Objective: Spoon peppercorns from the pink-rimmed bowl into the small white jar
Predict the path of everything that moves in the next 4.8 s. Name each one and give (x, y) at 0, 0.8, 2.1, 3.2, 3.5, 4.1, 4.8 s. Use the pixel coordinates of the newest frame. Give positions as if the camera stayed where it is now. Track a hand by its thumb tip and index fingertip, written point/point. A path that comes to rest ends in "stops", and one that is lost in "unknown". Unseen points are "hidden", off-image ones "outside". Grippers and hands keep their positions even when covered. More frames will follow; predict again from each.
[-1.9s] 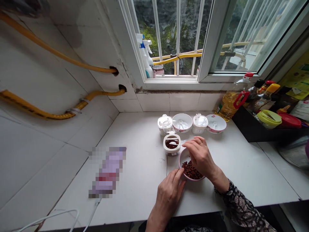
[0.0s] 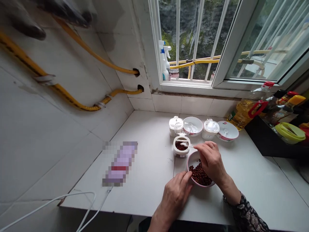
small white plastic spoon: (188, 146) (197, 164) (193, 146) (202, 162) (200, 156) (192, 144) (196, 164)
right hand: (200, 149)/(193, 148) (204, 157)/(201, 161) (206, 148)/(201, 147) (211, 153)/(208, 155) (210, 149)/(208, 150) (205, 146)/(200, 146) (206, 157)/(202, 160)

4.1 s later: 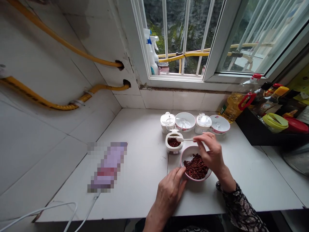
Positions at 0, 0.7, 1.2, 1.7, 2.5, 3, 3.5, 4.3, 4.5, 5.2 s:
small white plastic spoon: (184, 140) (190, 160) (193, 157) (187, 139) (195, 154) (193, 160) (195, 159) (183, 137) (182, 141) (190, 162)
right hand: (198, 141)/(192, 141) (199, 151)/(195, 154) (203, 148)/(200, 150) (201, 136)/(198, 137) (203, 149)/(198, 152) (202, 151)/(199, 154) (204, 148)/(202, 150) (194, 140)/(190, 140) (194, 143)/(187, 144) (198, 154)/(194, 158)

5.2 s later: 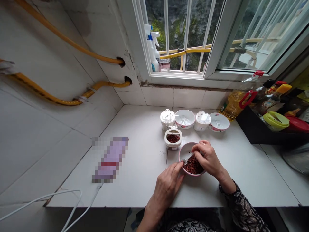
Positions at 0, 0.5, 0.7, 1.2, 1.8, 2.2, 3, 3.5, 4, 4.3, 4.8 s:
small white plastic spoon: (188, 158) (192, 154) (193, 154) (188, 140) (191, 144) (189, 155) (192, 151) (178, 137) (190, 141) (191, 151) (194, 154)
right hand: (196, 150)/(192, 154) (202, 146)/(198, 149) (202, 146)/(199, 149) (200, 137)/(198, 138) (203, 140)/(198, 142) (196, 150)/(192, 153) (202, 143)/(200, 145) (190, 140)/(183, 140) (202, 138)/(199, 139) (199, 148)/(194, 151) (204, 145)/(201, 148)

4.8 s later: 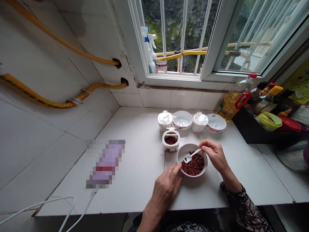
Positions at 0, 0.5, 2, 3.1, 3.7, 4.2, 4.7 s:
small white plastic spoon: (192, 155) (191, 151) (188, 157) (184, 138) (187, 159) (190, 152) (179, 136)
right hand: (201, 146)/(198, 148) (201, 143)/(199, 145) (197, 148)/(194, 151) (198, 140)/(191, 140) (196, 150)/(192, 154) (199, 144)/(197, 146) (191, 135)/(187, 136)

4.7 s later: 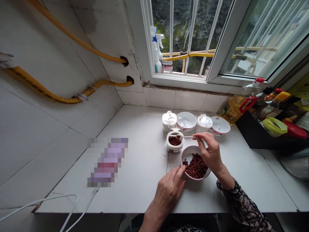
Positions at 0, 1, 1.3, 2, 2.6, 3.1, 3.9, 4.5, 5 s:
small white plastic spoon: (184, 137) (185, 140) (195, 150) (193, 158) (184, 138) (193, 153) (193, 154) (184, 140) (192, 155)
right hand: (197, 138)/(192, 138) (198, 138)/(191, 139) (203, 146)/(198, 149) (203, 149)/(199, 152) (196, 140)/(190, 140) (201, 145)/(197, 149) (202, 144)/(199, 146) (197, 142)/(191, 142) (198, 147)/(194, 151)

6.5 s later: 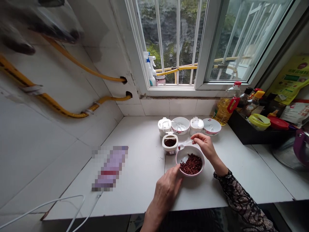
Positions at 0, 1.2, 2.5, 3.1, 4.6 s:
small white plastic spoon: (185, 142) (186, 155) (186, 154) (187, 154) (185, 158)
right hand: (194, 138)/(191, 139) (193, 146)/(189, 149) (192, 147)/(188, 150) (195, 145)/(191, 148) (190, 149)/(186, 153)

